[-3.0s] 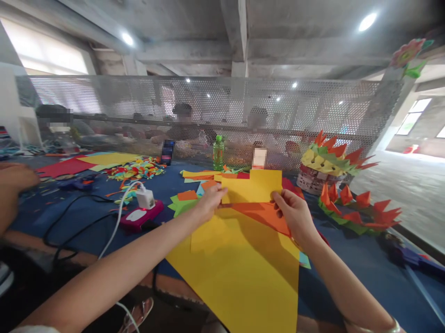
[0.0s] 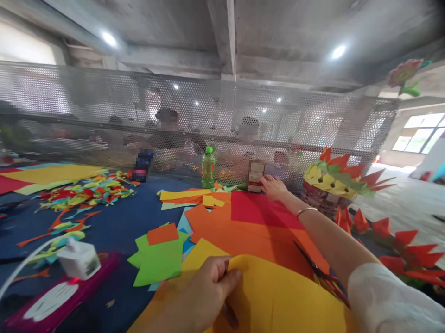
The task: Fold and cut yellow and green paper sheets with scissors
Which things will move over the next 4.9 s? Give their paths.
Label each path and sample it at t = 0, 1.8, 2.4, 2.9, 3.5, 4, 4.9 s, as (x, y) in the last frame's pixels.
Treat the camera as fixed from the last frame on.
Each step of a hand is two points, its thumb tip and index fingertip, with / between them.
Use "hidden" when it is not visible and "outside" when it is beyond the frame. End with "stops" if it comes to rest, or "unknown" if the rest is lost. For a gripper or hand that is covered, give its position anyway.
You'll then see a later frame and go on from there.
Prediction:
long yellow paper strip: (278, 294) (279, 236) (279, 243) (283, 246) (283, 245) (284, 245) (272, 248)
left hand: (252, 269)/(253, 273) (239, 244)/(240, 243) (242, 250)/(232, 259) (245, 253)/(229, 260) (243, 247)/(230, 256) (244, 250)/(236, 258) (251, 265)/(248, 245)
right hand: (260, 187)/(260, 179) (254, 264)/(250, 246) (259, 261)/(257, 245) (260, 257)/(260, 243) (261, 258)/(260, 241) (262, 257)/(262, 252) (251, 268)/(254, 249)

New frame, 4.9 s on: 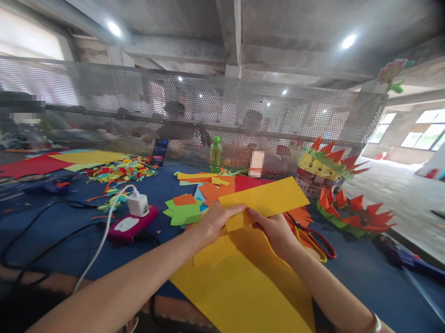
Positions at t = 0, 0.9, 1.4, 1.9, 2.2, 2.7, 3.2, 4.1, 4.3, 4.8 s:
long yellow paper strip: (263, 200) (263, 199) (252, 197) (253, 197) (245, 188) (231, 175) (237, 174) (246, 179) stops
yellow and red scissors: (310, 239) (310, 239) (303, 239) (305, 231) (296, 217) (247, 221) (248, 220) (255, 221) stops
right hand: (248, 208)/(251, 205) (249, 208)/(250, 206) (283, 222)/(284, 217) (306, 233)/(304, 223) (294, 225)/(291, 213) (242, 225)/(245, 222) (244, 212)/(246, 218) (248, 215)/(251, 224) stops

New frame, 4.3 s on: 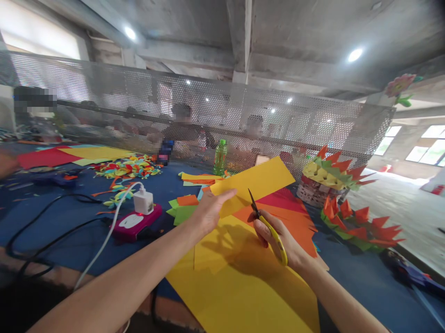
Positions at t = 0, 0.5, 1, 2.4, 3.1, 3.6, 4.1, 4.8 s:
long yellow paper strip: (252, 184) (252, 185) (252, 185) (251, 192) (252, 194) (241, 197) (242, 199) (243, 202)
left hand: (242, 190)/(240, 186) (243, 191)/(241, 186) (243, 190)/(241, 188) (244, 193)/(244, 192) stops
right hand: (253, 219)/(252, 227) (255, 220)/(252, 228) (255, 218)/(254, 230) (254, 222)/(256, 232) (255, 221)/(262, 235) stops

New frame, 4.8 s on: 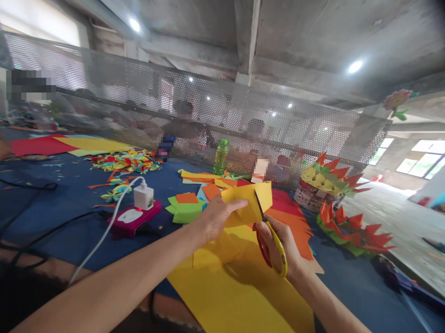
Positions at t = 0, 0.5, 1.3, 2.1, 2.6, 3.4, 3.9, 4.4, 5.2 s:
yellow and red scissors: (268, 232) (267, 231) (269, 232) (268, 233) (269, 235) (288, 229) (299, 241) stops
small yellow paper square: hidden hidden hidden hidden hidden (247, 220) (247, 220) (246, 218) (267, 202)
left hand: (251, 202)/(250, 198) (251, 202)/(251, 198) (254, 206)/(254, 205) (254, 208)/(254, 206) (254, 210)/(254, 207) (247, 205)/(243, 204) (247, 206)/(243, 204) (246, 204)/(241, 201) (250, 203)/(248, 198)
right hand: (256, 223)/(259, 236) (253, 226)/(256, 234) (257, 224)/(263, 238) (255, 225)/(258, 235) (256, 223)/(264, 239) (287, 226)/(290, 230) (258, 215)/(256, 220) (245, 212)/(246, 211) (253, 211)/(253, 209)

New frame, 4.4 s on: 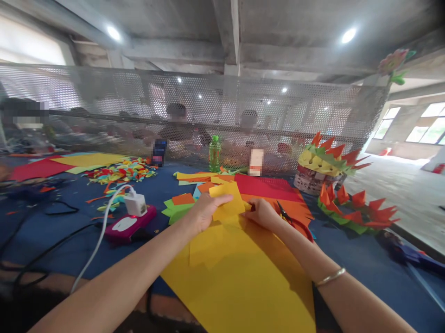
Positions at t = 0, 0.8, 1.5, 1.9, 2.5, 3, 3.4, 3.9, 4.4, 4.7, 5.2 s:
long yellow paper strip: (227, 200) (231, 198) (207, 235) (208, 242) stops
small yellow paper square: (241, 211) (254, 192) (253, 189) (228, 206) (246, 196) (243, 191) stops
short yellow paper strip: hidden hidden hidden (215, 222) (223, 185) (234, 193) (238, 192) stops
left hand: (237, 197)/(234, 195) (239, 195)/(239, 191) (214, 234)/(208, 220) (211, 236)/(214, 221) (228, 186)/(228, 182) (236, 196)/(233, 189) (234, 191)/(234, 181) (236, 193)/(239, 189) stops
right hand: (241, 206)/(243, 204) (245, 204)/(246, 201) (251, 197)/(256, 196) (231, 213)/(229, 208) (239, 204)/(240, 200) (240, 210)/(239, 199) (243, 200)/(242, 197) (244, 199)/(245, 200) (245, 197)/(246, 206) stops

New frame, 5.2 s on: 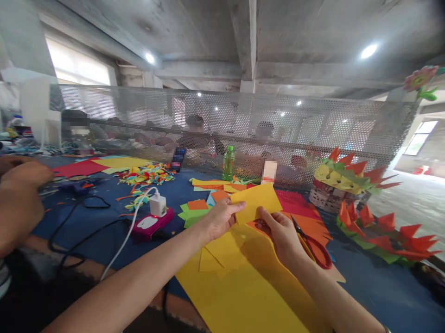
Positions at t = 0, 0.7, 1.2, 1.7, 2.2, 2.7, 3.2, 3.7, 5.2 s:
yellow and red scissors: (309, 244) (309, 244) (309, 244) (309, 244) (309, 244) (305, 243) (301, 202) (284, 213) (284, 225)
small yellow paper square: (257, 202) (257, 202) (257, 201) (257, 202) (255, 203) (249, 197) (247, 193) stops
short yellow paper strip: (253, 201) (253, 201) (253, 201) (254, 201) (252, 202) (246, 197) (243, 194) stops
left hand: (252, 204)/(252, 201) (251, 205)/(253, 203) (251, 204)/(253, 201) (250, 205)/(254, 199) (252, 206)/(253, 202) (244, 202)/(246, 196) (242, 200)/(244, 193) (242, 198)/(244, 191) (240, 200)/(247, 193)
right hand: (259, 208)/(260, 217) (259, 208)/(259, 217) (258, 208)/(258, 216) (260, 208)/(259, 215) (256, 207)/(255, 218) (303, 236)/(304, 233) (308, 209)/(304, 196) (271, 207)/(273, 205) (267, 217)/(264, 223)

